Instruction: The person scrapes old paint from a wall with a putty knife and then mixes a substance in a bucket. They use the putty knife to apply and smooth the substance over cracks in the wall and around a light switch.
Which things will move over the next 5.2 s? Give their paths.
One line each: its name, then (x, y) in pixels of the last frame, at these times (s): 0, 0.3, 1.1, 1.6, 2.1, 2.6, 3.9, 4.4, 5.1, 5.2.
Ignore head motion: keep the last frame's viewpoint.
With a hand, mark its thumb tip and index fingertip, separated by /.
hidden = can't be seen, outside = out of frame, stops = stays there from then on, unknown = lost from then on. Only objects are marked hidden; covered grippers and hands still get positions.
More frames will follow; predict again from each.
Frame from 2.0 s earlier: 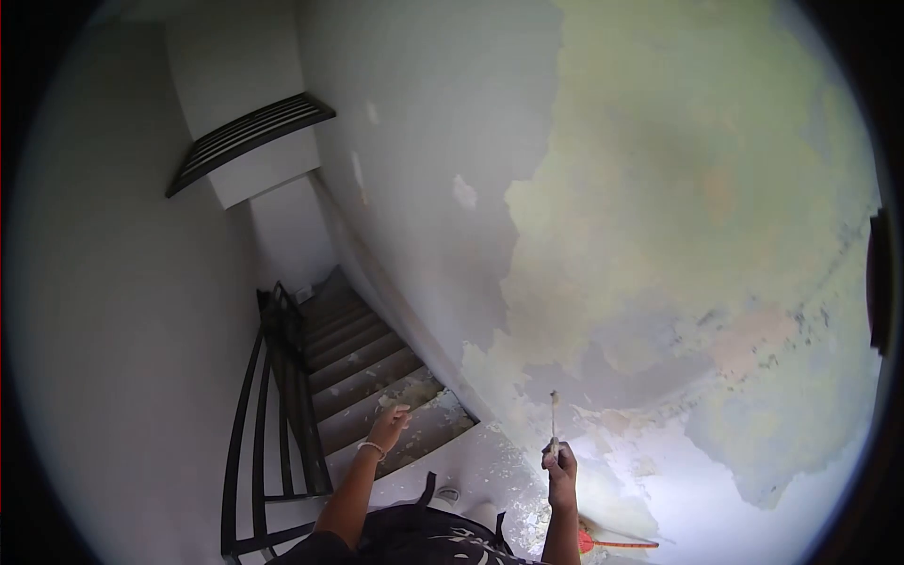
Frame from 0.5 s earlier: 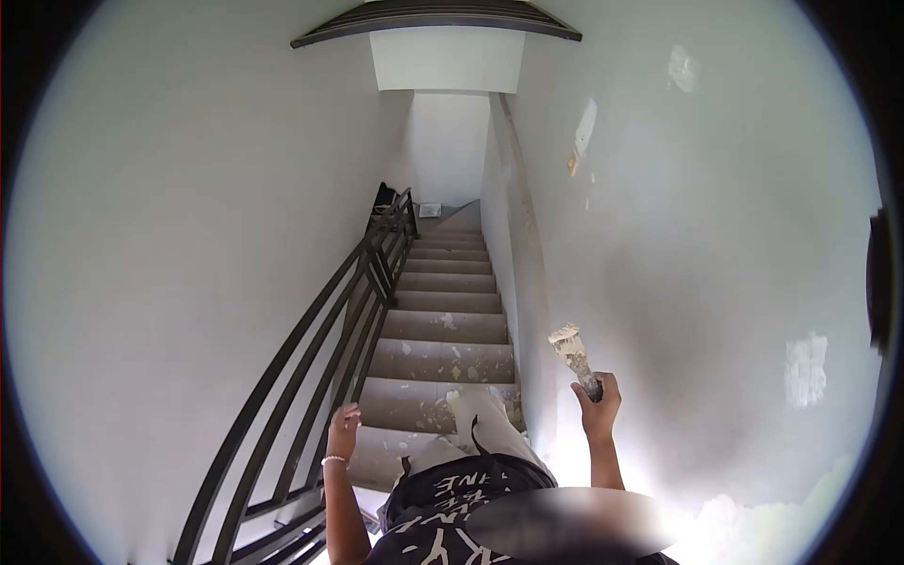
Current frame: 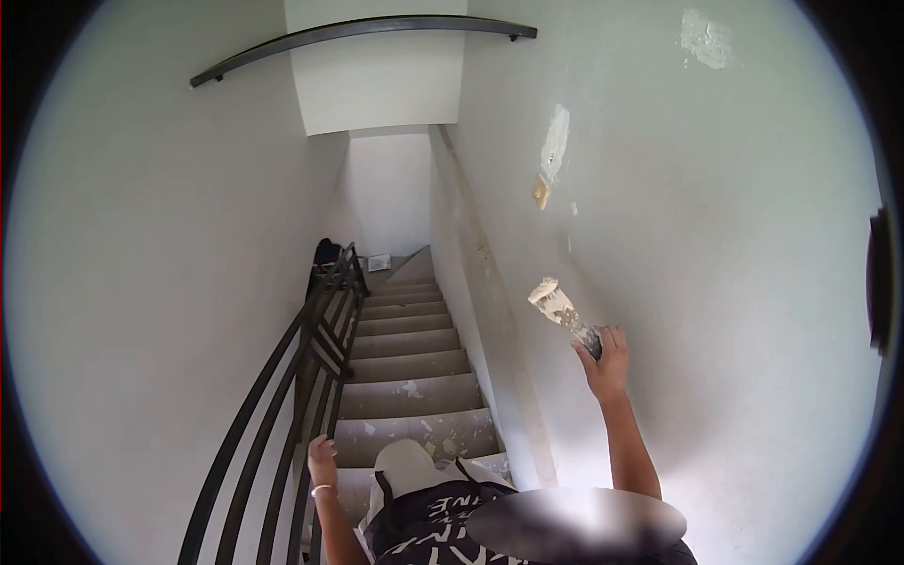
metal putty knife: (568, 319) (572, 256) (554, 211) (565, 213) (556, 178) (559, 168) (567, 179) (552, 174) stops
left hand: (329, 441)/(330, 433) (386, 376)/(389, 368) (413, 309)/(416, 306) (504, 231)/(505, 216) (524, 215)/(527, 198) stops
right hand: (575, 341)/(592, 329) (580, 281)/(596, 269) (560, 229)/(572, 217) (559, 227)/(578, 220) (551, 191)/(565, 196) (557, 181)/(567, 185) (566, 181)/(568, 201) (552, 177)/(559, 193) (545, 174)/(550, 191) (547, 175)/(550, 193)

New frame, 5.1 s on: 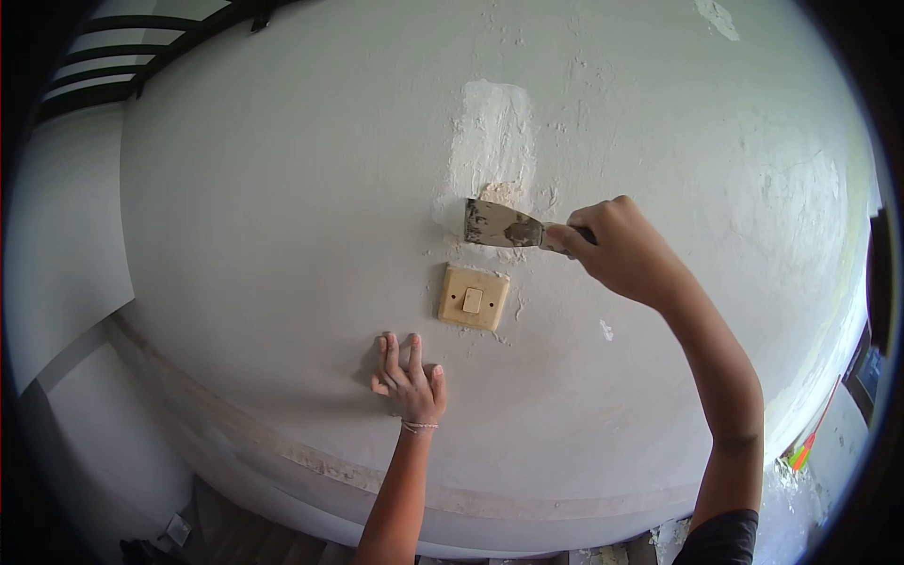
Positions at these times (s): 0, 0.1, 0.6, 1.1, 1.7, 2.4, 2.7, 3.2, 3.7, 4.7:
metal putty knife: (531, 232) (538, 232) (562, 226) (573, 227) (550, 254) (549, 261) (548, 242) (536, 229) (514, 234) (515, 238)
right hand: (559, 229)/(584, 257) (564, 229)/(589, 260) (590, 223)/(610, 255) (596, 229)/(615, 259) (577, 256)/(596, 280) (567, 304)/(588, 302) (571, 289)/(569, 235) (566, 259)/(547, 228) (556, 259)/(525, 236) (555, 267)/(520, 240)

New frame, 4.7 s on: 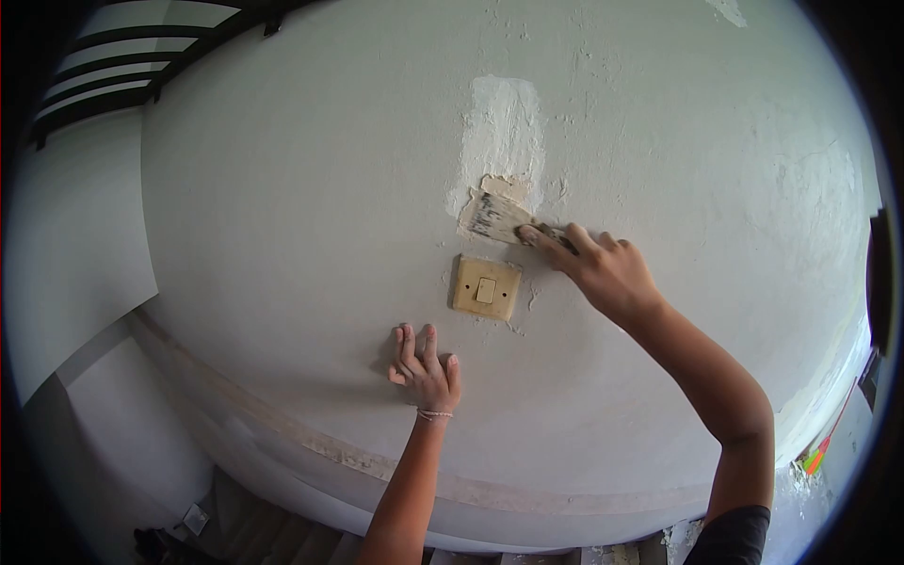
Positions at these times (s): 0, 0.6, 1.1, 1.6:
metal putty knife: (525, 229) (495, 239) (587, 246) (526, 220)
right hand: (565, 257)/(531, 231) (546, 261)/(501, 242) (616, 267)/(592, 247) (568, 245)/(547, 223)

